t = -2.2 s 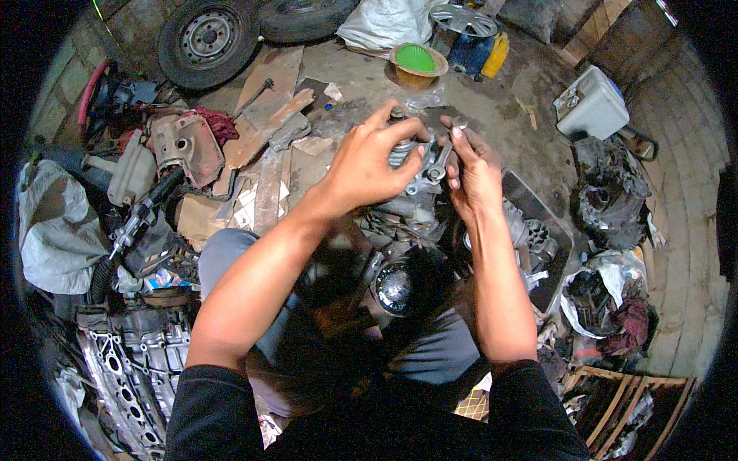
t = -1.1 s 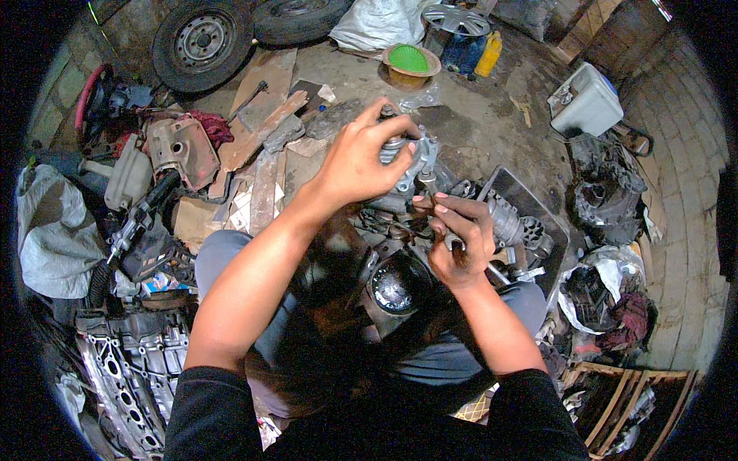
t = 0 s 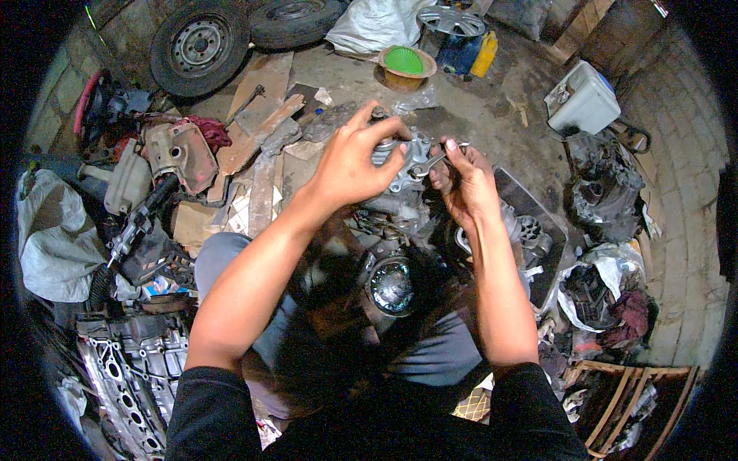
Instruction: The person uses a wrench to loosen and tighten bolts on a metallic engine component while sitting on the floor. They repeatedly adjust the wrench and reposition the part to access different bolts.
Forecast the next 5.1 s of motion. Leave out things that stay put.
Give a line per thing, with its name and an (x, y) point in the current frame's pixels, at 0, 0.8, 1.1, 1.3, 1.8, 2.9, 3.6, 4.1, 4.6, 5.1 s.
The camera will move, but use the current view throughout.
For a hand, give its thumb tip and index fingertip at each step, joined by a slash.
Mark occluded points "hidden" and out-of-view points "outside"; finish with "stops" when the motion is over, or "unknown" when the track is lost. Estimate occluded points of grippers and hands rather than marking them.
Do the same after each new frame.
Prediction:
steel combination wrench: (438, 158) (460, 200) (432, 209) (434, 207) (451, 172) (445, 206) (453, 187) (434, 149) (459, 185) (436, 209)
right hand: (450, 138)/(438, 139) (447, 188)/(459, 183) (420, 218)/(427, 208) (425, 208)/(433, 199) (469, 155)/(448, 164) (441, 207)/(454, 205) (465, 182)/(459, 177) (446, 125)/(428, 136) (457, 171)/(464, 167) (431, 208)/(442, 204)

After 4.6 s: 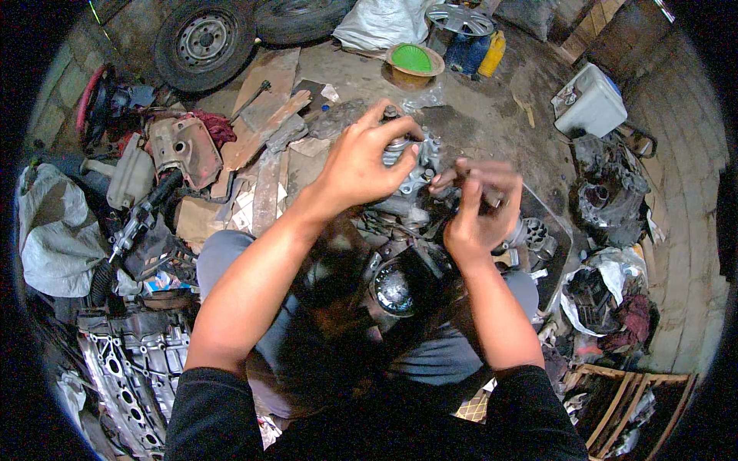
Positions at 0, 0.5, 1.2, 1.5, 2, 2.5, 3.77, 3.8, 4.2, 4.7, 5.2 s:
steel combination wrench: (470, 188) (446, 211) (449, 158) (439, 143) (473, 190) (446, 210) (474, 149) (476, 151) (459, 212) (450, 208) (449, 155)
right hand: (468, 173)/(476, 170) (441, 210)/(453, 206) (462, 136)/(447, 144) (449, 118)/(441, 119) (469, 186)/(482, 182) (438, 207)/(456, 206) (491, 133)/(498, 122) (491, 140)/(498, 128) (448, 211)/(462, 208) (451, 204)/(461, 195) (462, 134)/(452, 138)

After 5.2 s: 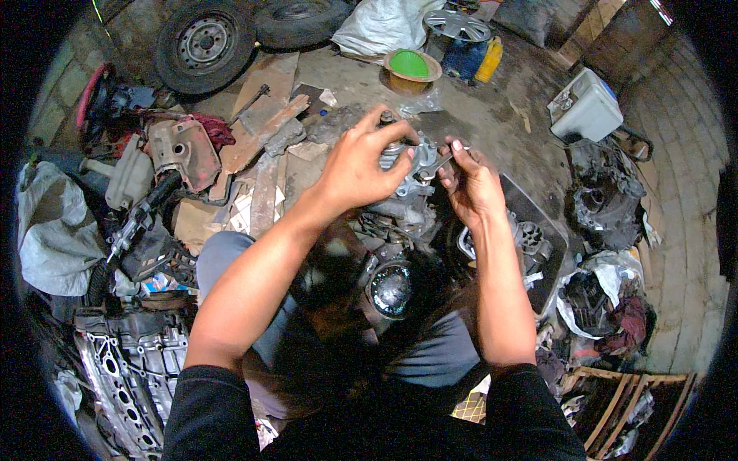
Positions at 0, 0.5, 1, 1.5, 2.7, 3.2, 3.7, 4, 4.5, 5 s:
steel combination wrench: (444, 159) (478, 150) (440, 211) (431, 211) (473, 158) (496, 180) (504, 191) (503, 191) (494, 187) (493, 188)
silver gearbox housing with shaft: (402, 182) (402, 182) (401, 180) (401, 181) (410, 176) (419, 182) stops
small steel bolt: hidden hidden hidden hidden (419, 179) (419, 177) (419, 177) (418, 176) (420, 185) (409, 162)
left hand: (410, 154)/(411, 136) (406, 154)/(408, 140) (405, 151)/(408, 138) (405, 152)/(409, 140) (411, 188)/(419, 167) (409, 181)/(416, 164) (409, 174)/(424, 166) (406, 178)/(422, 169) (412, 181)/(416, 170) (409, 146)/(413, 140)
right hand: (457, 139)/(447, 143) (498, 147)/(491, 148) (429, 213)/(445, 208) (416, 227)/(424, 219) (488, 149)/(486, 146) (511, 171)/(508, 168) (520, 183)/(518, 180) (517, 183)/(515, 178) (509, 179)/(507, 174) (509, 180)/(506, 176)

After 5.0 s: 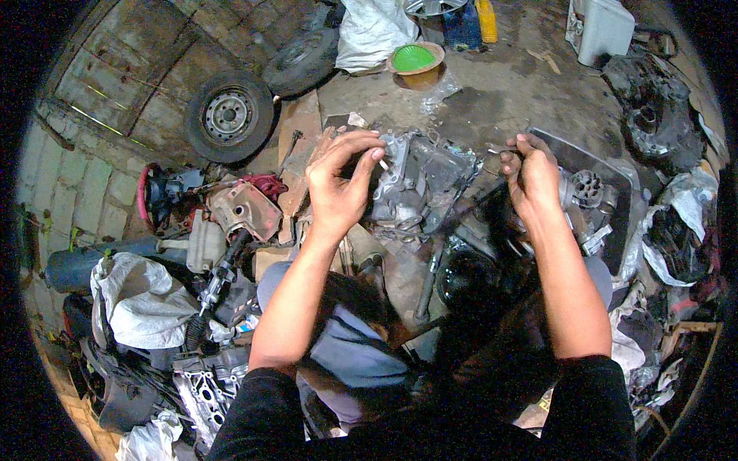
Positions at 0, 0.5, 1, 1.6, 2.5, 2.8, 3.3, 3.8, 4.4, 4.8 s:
steel combination wrench: (507, 151) (543, 172) (545, 234) (551, 203) (470, 139) (442, 165) (447, 166) (450, 130) (428, 120) (477, 112)
small steel bolt: (384, 165) (444, 250) (468, 286) hidden hidden hidden hidden hidden hidden hidden
left hand: (378, 150)/(379, 144) (455, 247)/(464, 243) (465, 290)/(463, 282) (469, 270)/(469, 262) (382, 131)/(371, 131) (383, 135)/(375, 135) (383, 137)/(376, 136) (382, 136)/(375, 130) (380, 139)/(374, 134) (373, 141)/(372, 134)
right hand: (520, 136)/(517, 132) (552, 164)/(549, 157) (552, 216)/(556, 214) (557, 195)/(563, 188) (467, 127)/(465, 119) (440, 164)/(435, 156) (444, 161)/(443, 153) (454, 120)/(462, 111) (420, 110)/(419, 100) (477, 98)/(481, 85)

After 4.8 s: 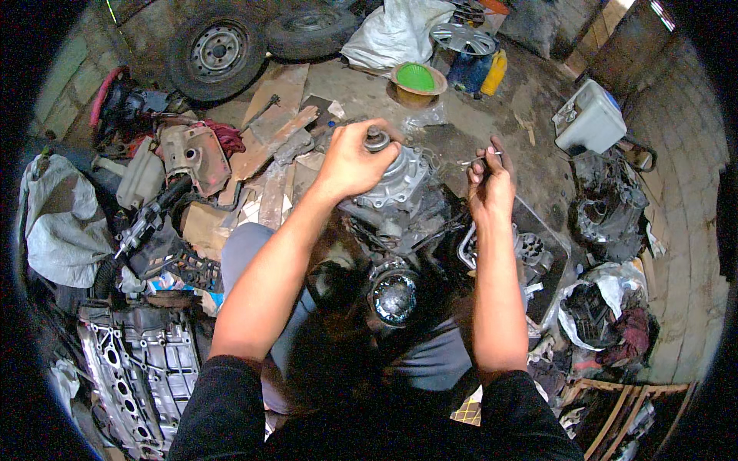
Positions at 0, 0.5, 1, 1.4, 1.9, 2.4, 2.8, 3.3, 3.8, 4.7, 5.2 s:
steel combination wrench: (481, 158) (502, 180) (505, 185) (519, 199) (476, 273) (483, 268) (472, 258) (491, 249) (492, 215) (524, 233) (473, 251)
silver gearbox housing with shaft: (395, 184) (407, 190) (409, 195) (421, 201) (444, 226) (435, 212) stops
left hand: (397, 145)/(395, 138) (416, 149)/(414, 147) (424, 154)/(420, 151) (444, 172)/(443, 161) (473, 203)/(476, 181) (460, 183)/(461, 173) (465, 187)/(463, 172) (467, 191)/(465, 173) (460, 182)/(461, 172) stops
right hand: (489, 148)/(493, 138) (513, 168)/(518, 154) (522, 171)/(523, 155) (528, 194)/(526, 179) (471, 281)/(475, 276) (475, 274)/(484, 265) (460, 269)/(468, 250) (496, 253)/(491, 244) (506, 207)/(499, 205) (531, 234)/(534, 224) (462, 270)/(467, 256)

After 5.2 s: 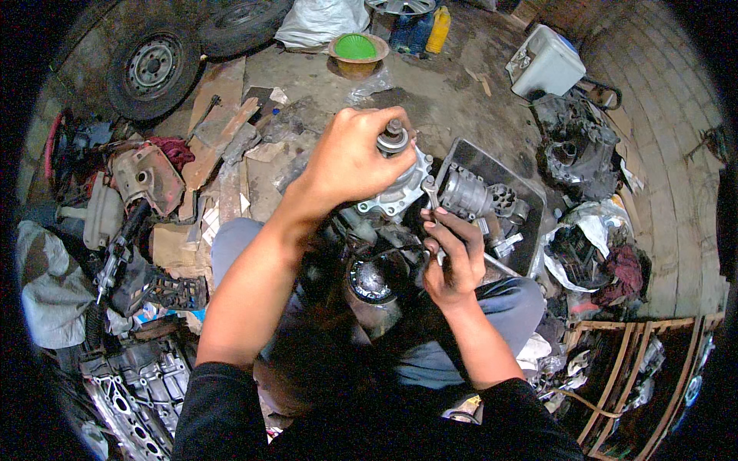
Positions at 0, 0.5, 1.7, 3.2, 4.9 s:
steel combination wrench: (436, 216) (460, 190) (447, 216) (429, 140) (449, 207)
right hand: (428, 238)/(430, 223) (478, 186)/(481, 185) (436, 228)/(445, 216) (433, 118)/(434, 105) (452, 228)/(453, 212)

